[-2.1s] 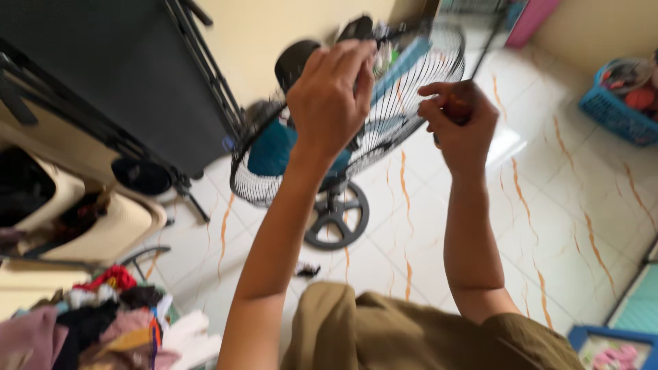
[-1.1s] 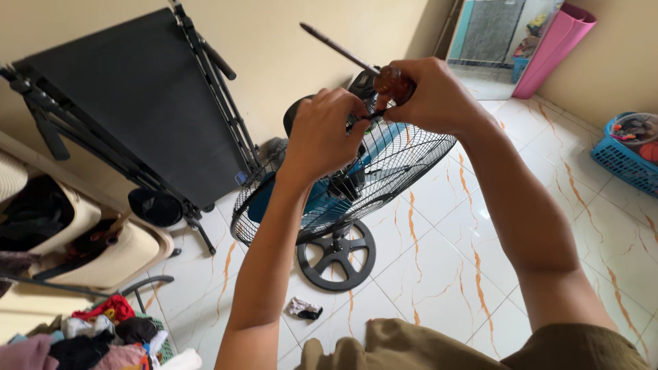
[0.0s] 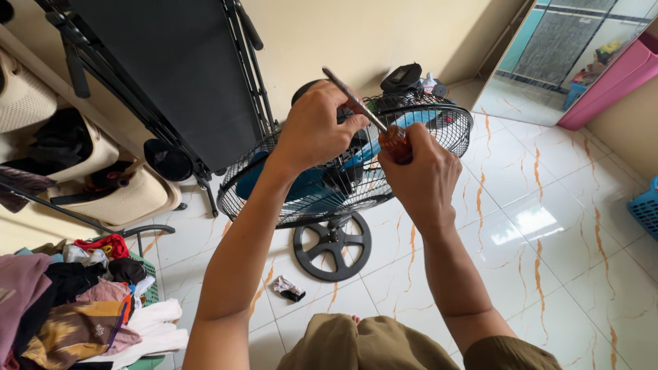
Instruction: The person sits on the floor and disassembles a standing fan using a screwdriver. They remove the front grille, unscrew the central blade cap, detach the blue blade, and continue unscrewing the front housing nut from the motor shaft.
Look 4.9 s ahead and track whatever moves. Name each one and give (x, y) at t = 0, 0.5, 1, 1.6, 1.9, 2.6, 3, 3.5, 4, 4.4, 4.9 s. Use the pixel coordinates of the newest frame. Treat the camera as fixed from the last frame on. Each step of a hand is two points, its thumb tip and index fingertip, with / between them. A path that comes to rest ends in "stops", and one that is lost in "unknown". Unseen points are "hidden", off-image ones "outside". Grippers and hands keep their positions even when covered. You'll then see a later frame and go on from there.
orange and black screwdriver: (389, 136) (433, 141) (298, 122) (307, 113) (309, 115) (303, 114) (307, 116) (309, 120) (366, 112) (366, 114) (357, 121)
round black wire front grille: (355, 185) (354, 184) (334, 191) (330, 187) (331, 188) (331, 193) (333, 192) (320, 206) (352, 199) (364, 196) (358, 198)
black standing fan: (341, 159) (327, 151) (315, 153) (311, 153) (312, 154) (312, 155) (317, 154) (303, 162) (336, 150) (350, 144) (346, 149)
left hand: (367, 120)/(359, 114) (285, 137)/(280, 129) (241, 173)/(238, 159) (260, 179)/(247, 164) (264, 188)/(248, 169) (227, 151)/(250, 164) (249, 152)/(259, 167) (215, 176)/(229, 175) (247, 208)/(256, 199) (254, 204)/(267, 197) (243, 208)/(264, 191)
right hand: (384, 145)/(405, 153) (402, 130)/(414, 122) (310, 123)/(321, 126) (313, 137)/(327, 126) (319, 141)/(332, 132) (305, 136)/(327, 131) (305, 139)/(329, 133) (314, 141)/(332, 137) (355, 127)/(367, 129) (358, 127)/(368, 131) (347, 131)/(350, 134)

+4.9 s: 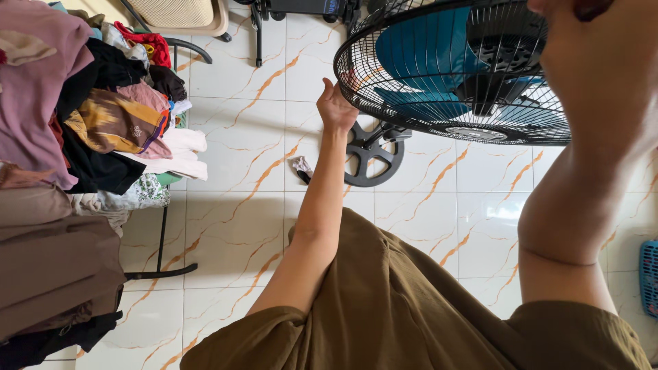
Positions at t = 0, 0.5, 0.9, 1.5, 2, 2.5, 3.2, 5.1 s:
orange and black screwdriver: (590, 8) (593, 14) (586, 10) outside outside (657, 109) (646, 102) (517, 125)
round black wire front grille: (478, 113) (477, 114) (477, 115) (480, 110) (511, 106) (497, 93) (541, 112) (500, 110)
black standing fan: (506, 46) (503, 51) (501, 51) (491, 51) (511, 33) (534, 29) (551, 31) (441, 53)
left hand: (322, 67)/(354, 57) (321, 70)/(348, 59) (323, 80)/(331, 70) (481, 18)/outside (447, 6)/outside outside outside (637, 70)/(612, 74)
right hand: (564, 17)/(558, 24) (559, 29)/(546, 30) (539, 37)/(545, 34) (507, 4)/outside outside (625, 108)/(634, 96) (602, 115)/(619, 102) (507, 125)/(507, 120)

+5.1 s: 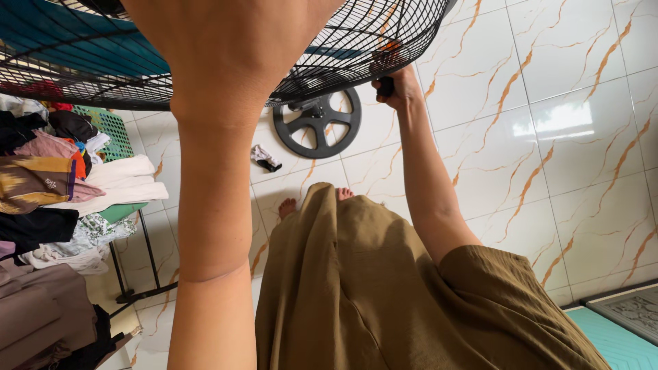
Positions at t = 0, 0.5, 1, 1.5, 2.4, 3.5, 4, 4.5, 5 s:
orange and black screwdriver: (388, 57) (387, 71) (477, 74) outside (499, 15) (494, 96) (474, 102) (286, 159) (191, 85)
round black wire front grille: (298, 62) (298, 61) (155, 81) (159, 91) (255, 73) (265, 80) (255, 93) (187, 125) (169, 125)
black standing fan: (154, 31) (146, 30) outside outside (183, 6) (205, 25) (194, 22) (125, 58) (141, 82)
right hand: (374, 61)/(377, 53) (383, 64)/(384, 65) (438, 49)/(451, 43) outside outside (476, 68)/(466, 82) (457, 76)/(458, 85) (248, 114)/(266, 119) (179, 65)/(169, 61)

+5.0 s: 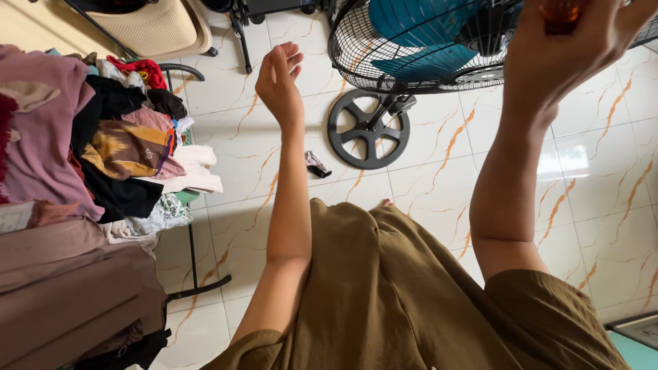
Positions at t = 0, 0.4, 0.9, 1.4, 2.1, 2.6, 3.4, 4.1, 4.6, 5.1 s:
orange and black screwdriver: (560, 12) (562, 9) (561, 2) outside (544, 4) (508, 28) (566, 109) (615, 206) outside outside
round black wire front grille: (468, 60) (474, 62) (478, 59) (487, 52) (483, 52) (468, 77) (480, 86) (492, 140) (506, 115) (525, 117)
black standing fan: (478, 15) (485, 13) (492, 6) outside outside outside (403, 19) stops
left hand: (276, 50)/(291, 45) (332, 58)/(338, 51) (338, 63)/(346, 59) (326, 57)/(326, 50) outside outside (310, 74)/(319, 93) (378, 134)/(405, 131) (374, 78)/(407, 116) (387, 66)/(445, 116)
right hand: outside outside outside outside (546, 3)/outside (502, 17)/(539, 7) (546, 90)/(589, 95) (587, 172)/(622, 182) outside outside

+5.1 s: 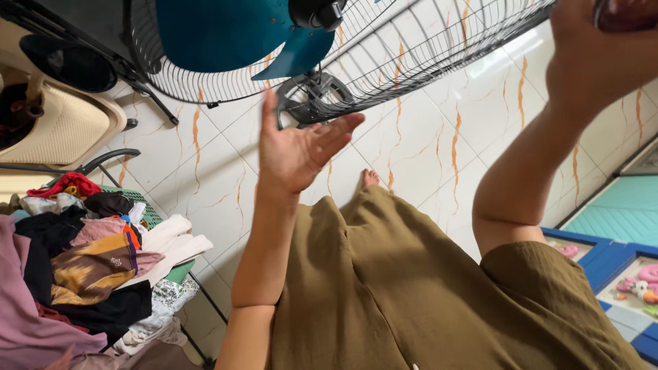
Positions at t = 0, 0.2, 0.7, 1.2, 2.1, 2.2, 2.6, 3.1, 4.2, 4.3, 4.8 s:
orange and black screwdriver: (627, 12) (629, 59) (546, 155) (489, 150) (449, 151) (445, 152) (437, 156) (440, 131) (404, 103) (398, 102) (405, 74)
round black wire front grille: (427, 57) (461, 89) (433, 106) (439, 91) (431, 98) (429, 100) stops
left hand: (265, 92)/(347, 105) (336, 114)/(383, 133) (395, 148)/(400, 151) (404, 133)/(393, 126) (407, 115)/(391, 113) (407, 117)/(394, 114) (409, 125)/(400, 126) (405, 109)/(400, 110) (336, 101)/(338, 78) (330, 99)/(331, 74) (315, 54)/(311, 31)
right hand: outside/(601, 13) (586, 52)/(608, 56) (547, 139)/(535, 147) (474, 143)/(480, 146) (440, 143)/(446, 147) (437, 144)/(440, 147) (428, 150)/(432, 153) (430, 124)/(433, 127) (377, 111)/(385, 110) (374, 108)/(381, 107) (383, 90)/(389, 81)

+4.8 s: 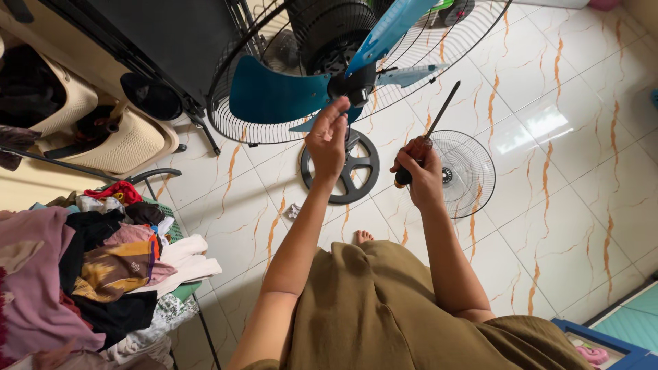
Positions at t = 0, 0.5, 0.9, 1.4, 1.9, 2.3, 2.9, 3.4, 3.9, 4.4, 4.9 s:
orange and black screwdriver: (423, 144) (433, 120) (412, 125) (404, 131) (405, 133) (405, 132) (409, 130) (409, 132) (411, 125) (415, 130) (412, 125)
left hand: (344, 117)/(343, 99) (360, 66)/(354, 40) (359, 72)/(356, 61) (360, 74)/(363, 60) (362, 74)/(365, 60) (362, 73)/(365, 59) (363, 71)/(365, 58) (361, 74)/(369, 55) stops
right hand: (401, 155)/(407, 148) (414, 148)/(422, 118) (412, 142)/(408, 124) (400, 151)/(412, 126) (399, 152)/(412, 128) (397, 151)/(413, 124) (408, 154)/(422, 127) (416, 154)/(419, 134) (407, 152)/(423, 125) (438, 145)/(426, 135) (413, 153)/(429, 129)

